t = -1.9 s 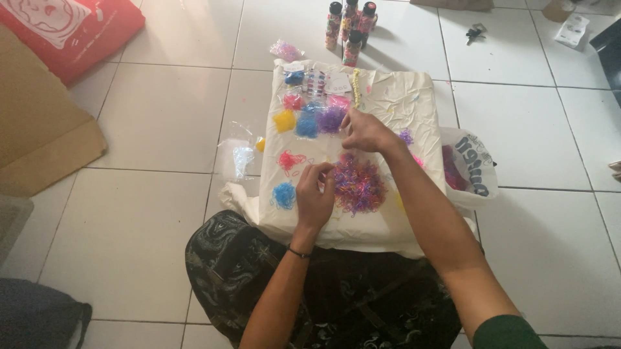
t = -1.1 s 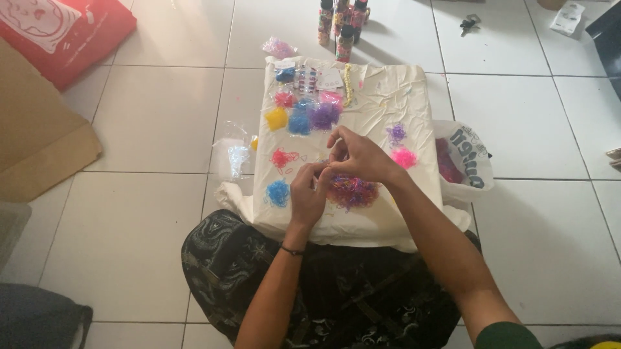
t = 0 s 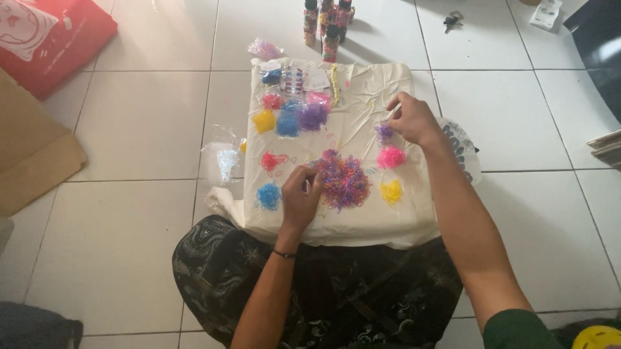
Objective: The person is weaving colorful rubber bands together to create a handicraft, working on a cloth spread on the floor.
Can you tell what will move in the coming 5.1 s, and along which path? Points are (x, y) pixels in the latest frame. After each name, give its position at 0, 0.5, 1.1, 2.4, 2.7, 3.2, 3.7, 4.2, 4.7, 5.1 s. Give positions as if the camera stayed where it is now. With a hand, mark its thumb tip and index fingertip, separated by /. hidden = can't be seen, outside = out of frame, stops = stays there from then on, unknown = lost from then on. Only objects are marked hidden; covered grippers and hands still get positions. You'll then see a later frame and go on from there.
left hand: (321, 173)/(321, 177) (327, 174)/(331, 175) (322, 170)/(324, 168) (319, 171)/(321, 169) (319, 171)/(324, 169) (320, 171)/(323, 171) (318, 172)/(324, 172) (318, 171)/(323, 171) (319, 174)/(323, 175) (327, 185)/(322, 201)
right hand: (392, 126)/(390, 113) (332, 180)/(328, 172) (395, 186)/(394, 185) (382, 195)/(381, 186) (374, 198)/(374, 192) (373, 178)/(369, 172) (378, 196)/(365, 179) (398, 155)/(399, 137) (383, 142)/(385, 126) (276, 157)/(267, 147)

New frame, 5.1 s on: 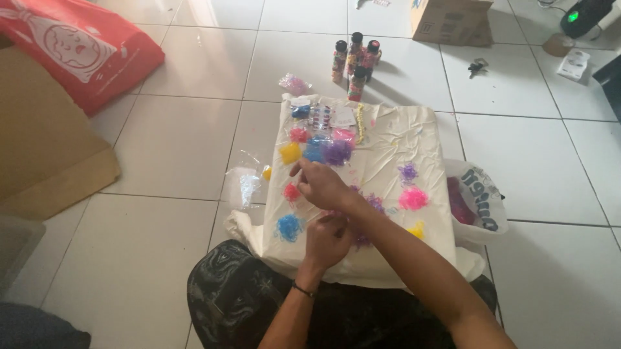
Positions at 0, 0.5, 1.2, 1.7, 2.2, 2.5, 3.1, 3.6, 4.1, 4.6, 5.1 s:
left hand: (351, 220)/(345, 235) (336, 211)/(332, 230) (328, 207)/(331, 227) (330, 207)/(331, 226) (328, 207)/(331, 227) (328, 207)/(330, 227) (341, 210)/(339, 221) (351, 213)/(348, 213) (352, 215)/(350, 211) stops
right hand: (302, 187)/(294, 177) (373, 195)/(366, 182) (364, 220)/(363, 202) (363, 176)/(354, 169) (361, 187)/(359, 184) (361, 183)/(365, 181) (380, 204)/(380, 202) (363, 216)/(363, 215) (424, 192)/(423, 191) (385, 213)/(382, 204) (355, 220)/(355, 213)

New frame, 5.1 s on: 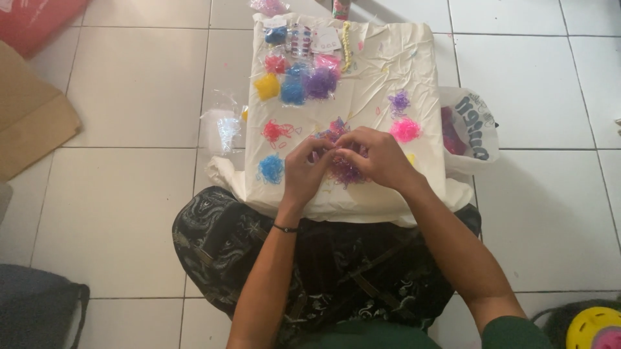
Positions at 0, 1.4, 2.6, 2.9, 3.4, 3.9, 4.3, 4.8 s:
pile of mixed-color rubber bands: (345, 158) (345, 158) (338, 161) (326, 159) (326, 152) (338, 155) (338, 154) (345, 155)
left hand: (338, 153)/(333, 147) (334, 149)/(330, 147) (308, 150)/(316, 141) (306, 150)/(313, 140) (305, 150)/(312, 141) (308, 152)/(315, 144) stops
right hand: (339, 153)/(338, 146) (375, 121)/(373, 118) (355, 163)/(344, 155) (330, 174)/(319, 154) (324, 155)/(316, 150) (344, 138)/(332, 130) (348, 141)/(341, 129) (381, 147)/(377, 137)

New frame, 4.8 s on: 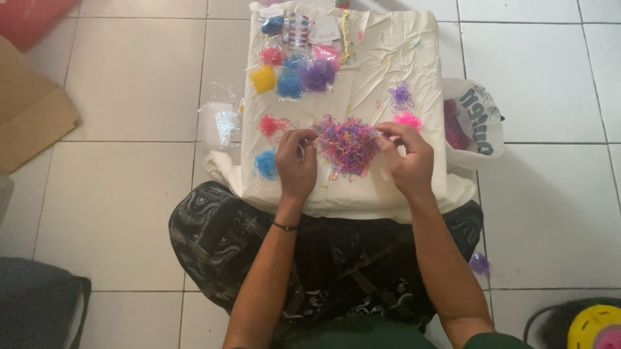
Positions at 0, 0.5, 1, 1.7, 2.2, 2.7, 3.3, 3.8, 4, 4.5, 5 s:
left hand: (308, 145)/(318, 137) (310, 145)/(319, 138) (310, 145)/(320, 140) (311, 145)/(321, 141) (311, 146)/(321, 141) (310, 146)/(321, 140) (310, 146)/(320, 142) (321, 145)/(326, 139) (342, 146)/(335, 132) (337, 142)/(334, 137) (337, 143)/(331, 140)
right hand: (382, 140)/(378, 129) (358, 160)/(364, 150) (363, 151)/(364, 148) (369, 143)/(368, 135) (354, 146)/(355, 140) (352, 136)/(353, 131) (350, 142)/(353, 138) (358, 135)/(355, 131) (351, 141)/(348, 136) (345, 142)/(344, 139) (369, 134)/(372, 131)

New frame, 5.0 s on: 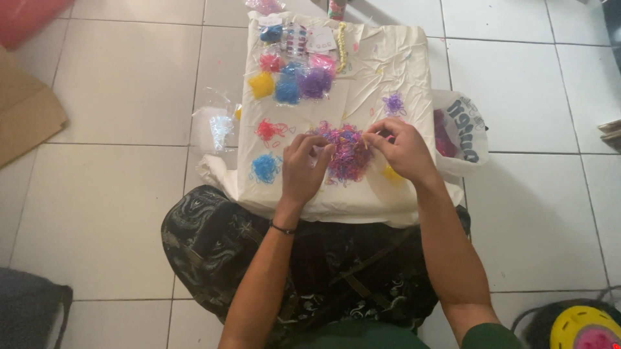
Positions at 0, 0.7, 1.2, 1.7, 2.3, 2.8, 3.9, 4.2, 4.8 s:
left hand: (334, 146)/(329, 143) (333, 144)/(331, 143) (331, 145)/(330, 142) (331, 145)/(330, 143) (329, 144)/(329, 142) (326, 141)/(327, 139) (326, 141)/(328, 139) (327, 141)/(327, 139) (371, 185)/(368, 137)
right hand: (365, 138)/(368, 136) (423, 167)/(422, 162) (415, 168)/(416, 167) (421, 169)/(416, 166) (410, 108)/(415, 103) (414, 116)/(409, 113) (419, 112)/(408, 114) stops

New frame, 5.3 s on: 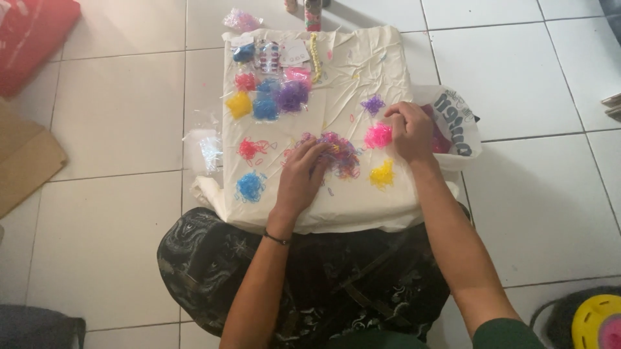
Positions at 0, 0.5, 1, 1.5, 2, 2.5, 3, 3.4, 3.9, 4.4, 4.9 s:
pile of mixed-color rubber bands: (336, 155) (331, 152) (321, 151) stops
left hand: (327, 160)/(332, 146) (319, 160)/(322, 135) (315, 166)/(321, 136) (328, 169)/(325, 144) (322, 161)/(321, 155) (328, 166)/(324, 155) (326, 162)/(322, 158) (319, 160)/(317, 156) stops
right hand: (397, 116)/(387, 118) (372, 134)/(367, 126) (335, 160)/(339, 150) (343, 162)/(340, 154) (341, 169)/(337, 162) (339, 168)/(334, 161) (336, 167)/(332, 162) (334, 162)/(331, 155) (330, 166)/(328, 161) (323, 168)/(328, 159) (325, 169)/(326, 164)

